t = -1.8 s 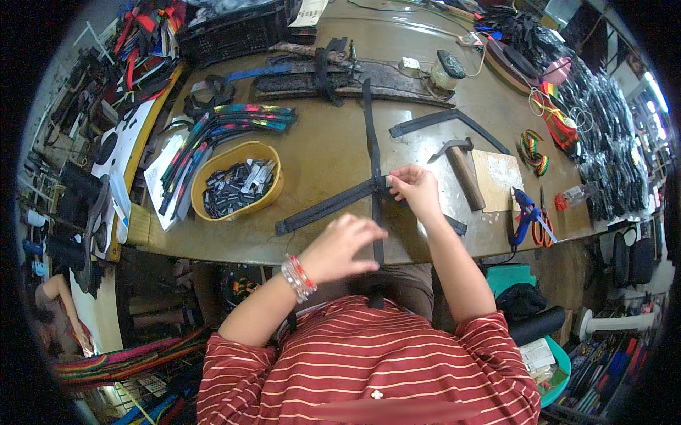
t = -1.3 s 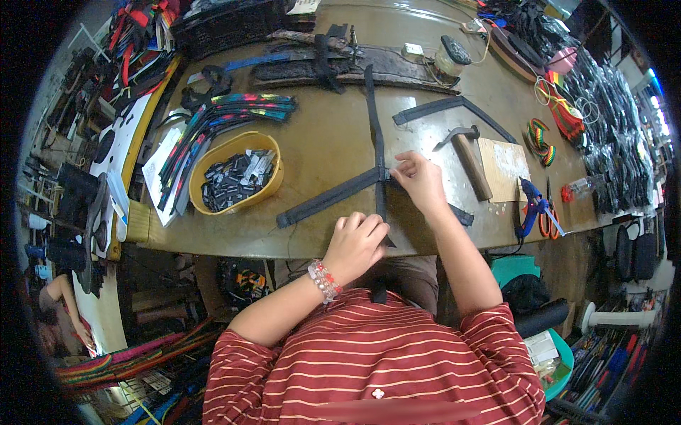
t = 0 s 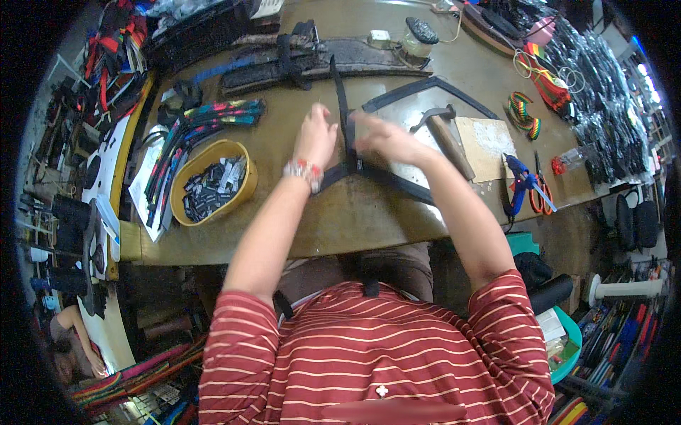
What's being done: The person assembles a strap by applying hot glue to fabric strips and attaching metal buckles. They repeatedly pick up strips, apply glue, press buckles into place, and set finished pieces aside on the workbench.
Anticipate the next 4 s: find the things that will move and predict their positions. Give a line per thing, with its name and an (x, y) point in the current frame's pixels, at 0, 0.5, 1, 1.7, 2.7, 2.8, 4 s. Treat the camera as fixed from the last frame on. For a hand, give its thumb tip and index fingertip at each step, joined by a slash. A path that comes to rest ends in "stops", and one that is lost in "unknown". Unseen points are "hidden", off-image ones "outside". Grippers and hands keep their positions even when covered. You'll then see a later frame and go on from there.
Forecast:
black Y-shaped strap assembly: (353, 166) (374, 194) (373, 198) (342, 171) stops
wooden-handled hammer: (447, 139) (423, 185) (409, 199) (470, 161) (465, 158) stops
left hand: (352, 138)/(336, 120) (398, 255)/(397, 211) (390, 250)/(391, 217) (335, 178)/(337, 179) (333, 184)/(343, 179) (335, 189)/(344, 186) (266, 165)/(259, 152)
right hand: (379, 143)/(371, 128) (416, 194)/(421, 158) (416, 211)/(417, 179) (414, 147)/(420, 139) (361, 182)/(355, 168) (361, 182)/(355, 167) (312, 166)/(310, 143)

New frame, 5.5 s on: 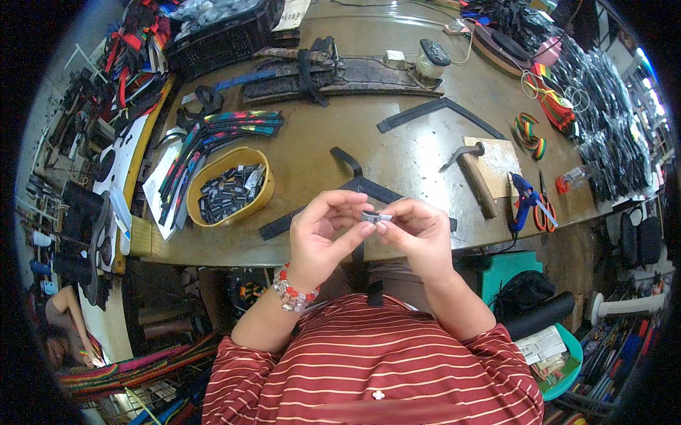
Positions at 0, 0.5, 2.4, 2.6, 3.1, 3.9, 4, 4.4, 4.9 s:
small white and black label: (375, 217) (378, 213) (365, 202) (381, 215) (354, 191) (356, 185) (359, 185) (361, 183) (359, 199)
left hand: (366, 221)/(360, 199) (359, 212)/(362, 206) (352, 198)/(355, 197) (370, 213)/(372, 211) (348, 191)/(339, 190) (338, 200)/(351, 190) (338, 202)/(352, 191) (344, 203)/(357, 193) (348, 202)/(357, 196)
right hand: (377, 228)/(378, 215) (426, 215)/(432, 212) (520, 203)/(536, 206) (475, 217)/(485, 207) (375, 199)/(377, 190) (375, 209)/(359, 200) (375, 217)/(361, 213) (377, 176)/(369, 172) (372, 144)/(375, 134)

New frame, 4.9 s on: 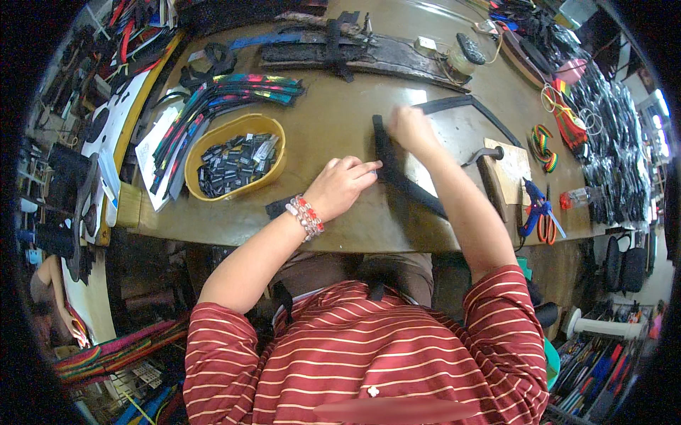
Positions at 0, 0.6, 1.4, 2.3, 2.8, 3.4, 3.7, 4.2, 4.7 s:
black Y-shaped strap assembly: (386, 170) (379, 207) (344, 69) hidden hidden hidden hidden hidden hidden
wooden-handled hammer: (490, 182) (420, 230) (478, 165) stops
blue hot glue gun: (536, 204) (536, 204) (536, 204) (536, 204) (536, 204) (536, 204) (536, 202) (494, 155) (424, 152)
long narrow black fabric strip: hidden hidden hidden (356, 81) (384, 200) (384, 168) stops
small white and black label: (374, 185) (369, 206) (322, 54) hidden hidden hidden hidden hidden hidden
left hand: (362, 186)/(372, 181) (384, 276)/(394, 227) (326, 56)/(322, 70) (358, 84)/(352, 82) (384, 125)/(383, 127) (383, 191)/(383, 153) (383, 191)/(381, 151) (387, 192)/(385, 150) (388, 193)/(383, 138)
right hand: (391, 129)/(395, 119) (417, 237)/(417, 208) (477, 175)/(486, 158) (473, 175)/(485, 158) (395, 293)/(389, 284) (381, 260)/(383, 248) (530, 210)/(539, 217) (486, 167)/(496, 158) (413, 168)/(438, 163)

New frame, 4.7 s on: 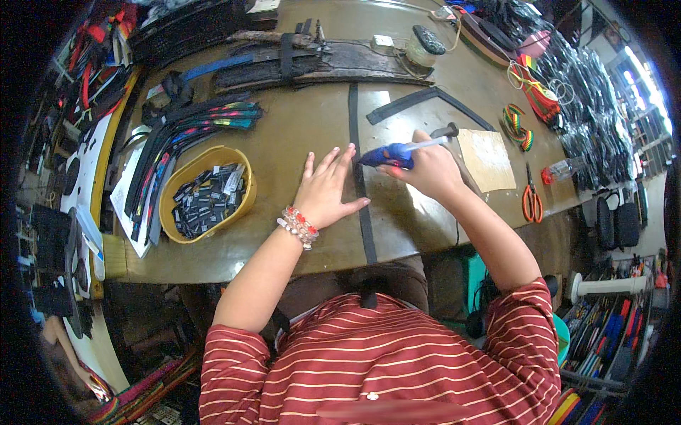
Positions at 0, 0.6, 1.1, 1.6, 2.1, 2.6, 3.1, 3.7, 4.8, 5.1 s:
blue hot glue gun: (394, 156) (517, 183) (520, 181) (520, 181) (520, 181) (515, 181) (452, 154) (393, 158) (518, 186) (518, 186)
black V-shaped padded strap: (435, 91) (435, 91) (441, 93) (376, 157) (357, 174) stops
left hand: (365, 202)/(351, 147) (353, 185)/(316, 128) (345, 175)/(317, 127) (343, 169)/(337, 153) (338, 182)/(333, 177) (344, 189)/(358, 175) (343, 179)/(346, 162) (348, 181)/(348, 161) (199, 186)/(195, 181) (189, 181)/(185, 173)
right hand: (386, 174)/(411, 163) (500, 194)/(520, 197) (444, 97)/(446, 87) (397, 168)/(395, 147) (374, 179)/(369, 171) (504, 188)/(522, 190) (450, 168)/(463, 156) (386, 174)/(410, 163) (492, 203)/(502, 196) (447, 195)/(450, 191)

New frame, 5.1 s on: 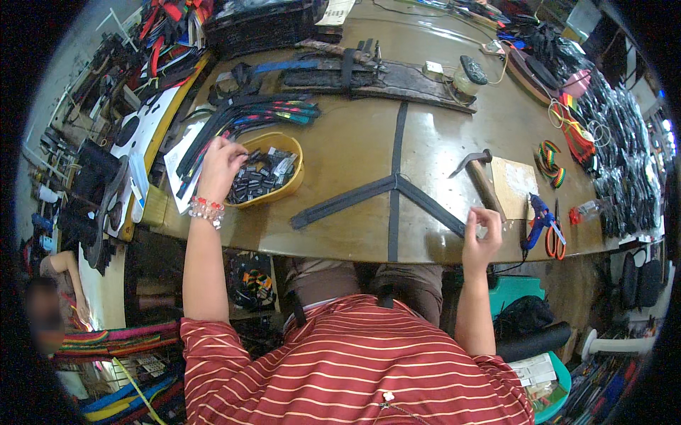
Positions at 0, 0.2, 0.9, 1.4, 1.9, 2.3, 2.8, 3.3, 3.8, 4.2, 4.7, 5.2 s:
wooden-handled hammer: (482, 184) (482, 184) (482, 184) (482, 184) (482, 184) (482, 184) (482, 184) (482, 184) (483, 175) (431, 212) (491, 195) (488, 202)
black V-shaped padded strap: (395, 182) (395, 182) (395, 182) (393, 182) (395, 182) (395, 187) (397, 190) (396, 189) (398, 203) (397, 209) (399, 212) (379, 192)
long narrow black fabric strip: (395, 184) (395, 184) (395, 184) (395, 184) (395, 184) (396, 177) (399, 170) (396, 167) (407, 177) (414, 176) (427, 185) (385, 162)
small dark woven tag: (249, 155) (241, 153) (257, 137) (389, 182) (391, 181) (390, 187) (389, 188) (390, 193) (390, 199) (391, 207) hidden hidden
left hand: (244, 158)/(241, 151) (237, 158)/(236, 157) (264, 144)/(259, 142) (385, 178)/(373, 167) (392, 207)/(384, 187) (382, 196)/(391, 189) (372, 205)/(388, 194) (381, 207)/(391, 195) (402, 256)/(407, 216) (400, 270)/(409, 227) (403, 228)/(408, 218) (380, 188)/(374, 181)
right hand: (473, 214)/(476, 211) (467, 216)/(468, 214) (447, 203)/(447, 202) (438, 207)/(438, 208) (437, 207)/(438, 205) (396, 201)/(397, 190) (397, 177)/(406, 180) (408, 184)/(399, 176) (476, 189)/(483, 163) (427, 235)/(433, 201) (484, 211)/(489, 188) (408, 165)/(420, 160)

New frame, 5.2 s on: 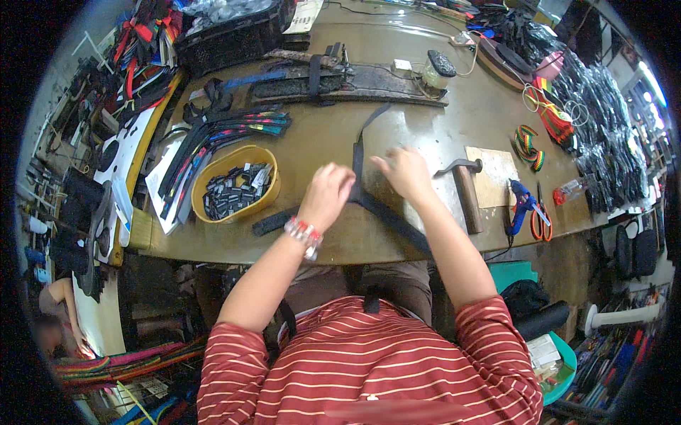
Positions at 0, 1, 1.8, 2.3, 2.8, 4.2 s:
blue hot glue gun: (524, 201) (524, 201) (524, 201) (524, 201) (524, 201) (401, 194)
long narrow black fabric strip: (359, 164) (358, 192) stops
small white and black label: hidden hidden (247, 164) (304, 175) (368, 212) (343, 182)
left hand: (357, 190)/(351, 184) (350, 220)/(353, 217) (248, 165)/(242, 165) (300, 182)/(295, 171) (360, 218)/(353, 202) (333, 183)/(336, 182)
right hand: (383, 164)/(395, 158) (376, 209)/(366, 190) (374, 201)/(374, 190) (355, 212)/(351, 203) (377, 219)/(376, 206) (400, 213)/(410, 198)

